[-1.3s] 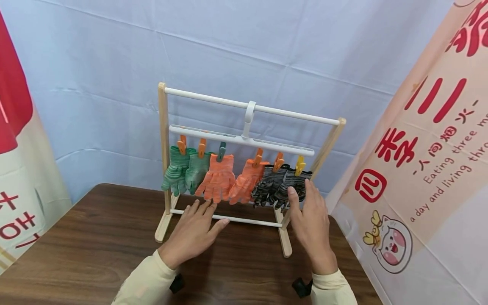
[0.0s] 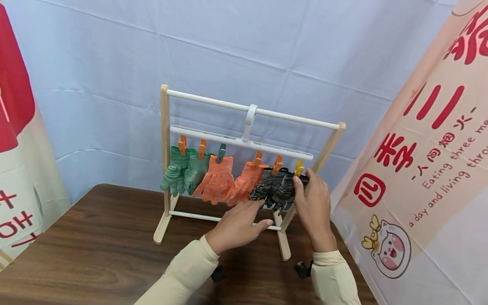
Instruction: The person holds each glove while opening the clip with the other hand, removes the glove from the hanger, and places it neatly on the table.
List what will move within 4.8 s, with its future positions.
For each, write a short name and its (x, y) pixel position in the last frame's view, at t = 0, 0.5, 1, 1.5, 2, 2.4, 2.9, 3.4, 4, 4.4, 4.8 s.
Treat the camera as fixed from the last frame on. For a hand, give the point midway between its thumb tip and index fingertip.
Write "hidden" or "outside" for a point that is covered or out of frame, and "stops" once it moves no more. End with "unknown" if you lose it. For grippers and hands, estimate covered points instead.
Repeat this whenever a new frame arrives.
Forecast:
grey striped knit glove: (287, 191) (287, 191) (285, 188) (287, 192) (292, 198) (293, 201) (293, 204) (293, 204) (288, 205) (282, 207) (276, 209)
left hand: (274, 210) (285, 201) (287, 191) (289, 188) (291, 190) (292, 187) (294, 189) (293, 189) (288, 189) (284, 191) (279, 191)

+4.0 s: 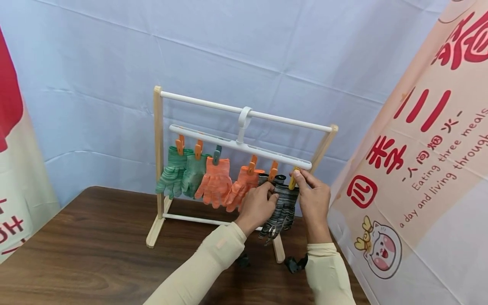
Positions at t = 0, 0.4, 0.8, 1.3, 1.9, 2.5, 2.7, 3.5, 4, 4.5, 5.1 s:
grey striped knit glove: (283, 210) (277, 212) (272, 214) (264, 214) (256, 215) (245, 213) (241, 212) (228, 210) (217, 210) (206, 208) (191, 206)
left hand: (283, 192) (279, 194) (275, 194) (268, 194) (259, 193) (249, 192) (245, 192) (232, 190) (221, 187) (210, 186) (194, 183)

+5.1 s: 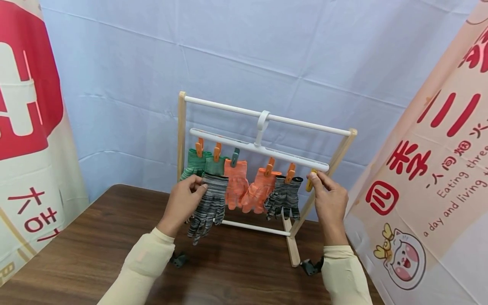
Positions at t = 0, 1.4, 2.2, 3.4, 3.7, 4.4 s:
grey striped knit glove: (210, 206) (179, 212) (171, 213) (159, 220) (160, 222) (159, 226)
left hand: (213, 184) (179, 191) (172, 193) (160, 200) (160, 201) (158, 206)

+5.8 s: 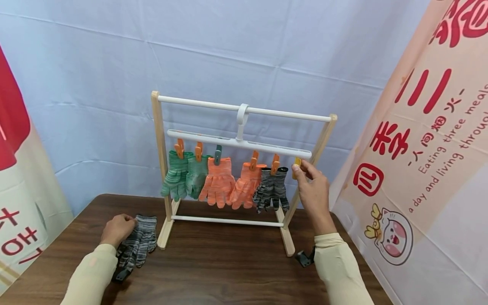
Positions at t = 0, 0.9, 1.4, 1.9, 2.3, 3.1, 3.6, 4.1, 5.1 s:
grey striped knit glove: (271, 189) (271, 189) (271, 189) (271, 189) (271, 189) (271, 189) (272, 192) (270, 195) (267, 201)
left hand: (141, 224) (157, 200) (214, 192) (254, 185) (264, 183) (267, 181) stops
right hand: (302, 163) (303, 165) (304, 168) (305, 173) (299, 176) (290, 172) (283, 167) (280, 162) (279, 160)

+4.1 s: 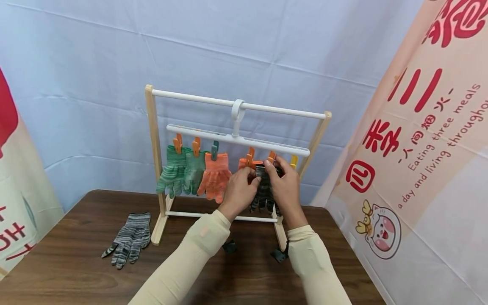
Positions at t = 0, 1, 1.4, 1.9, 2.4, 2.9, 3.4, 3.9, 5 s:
grey striped knit glove: (264, 190) (261, 195) (259, 197) (252, 200) (241, 204) (229, 207) (216, 207) (196, 206) (157, 212)
left hand: (264, 176) (262, 176) (260, 177) (254, 182) (243, 186) (232, 187) (219, 187) (199, 186) (157, 189)

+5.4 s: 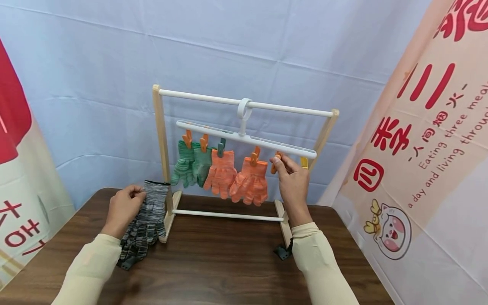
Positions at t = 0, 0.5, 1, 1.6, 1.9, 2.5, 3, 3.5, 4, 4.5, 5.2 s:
grey striped knit glove: (151, 212) (138, 217) (124, 221) (119, 224) (118, 227) (118, 231) (118, 231) (116, 231) (112, 234) (112, 236) (116, 234)
left hand: (150, 189) (137, 193) (125, 195) (121, 202) (118, 205) (117, 210) (118, 212) (112, 208) (108, 216) (107, 219) (118, 210)

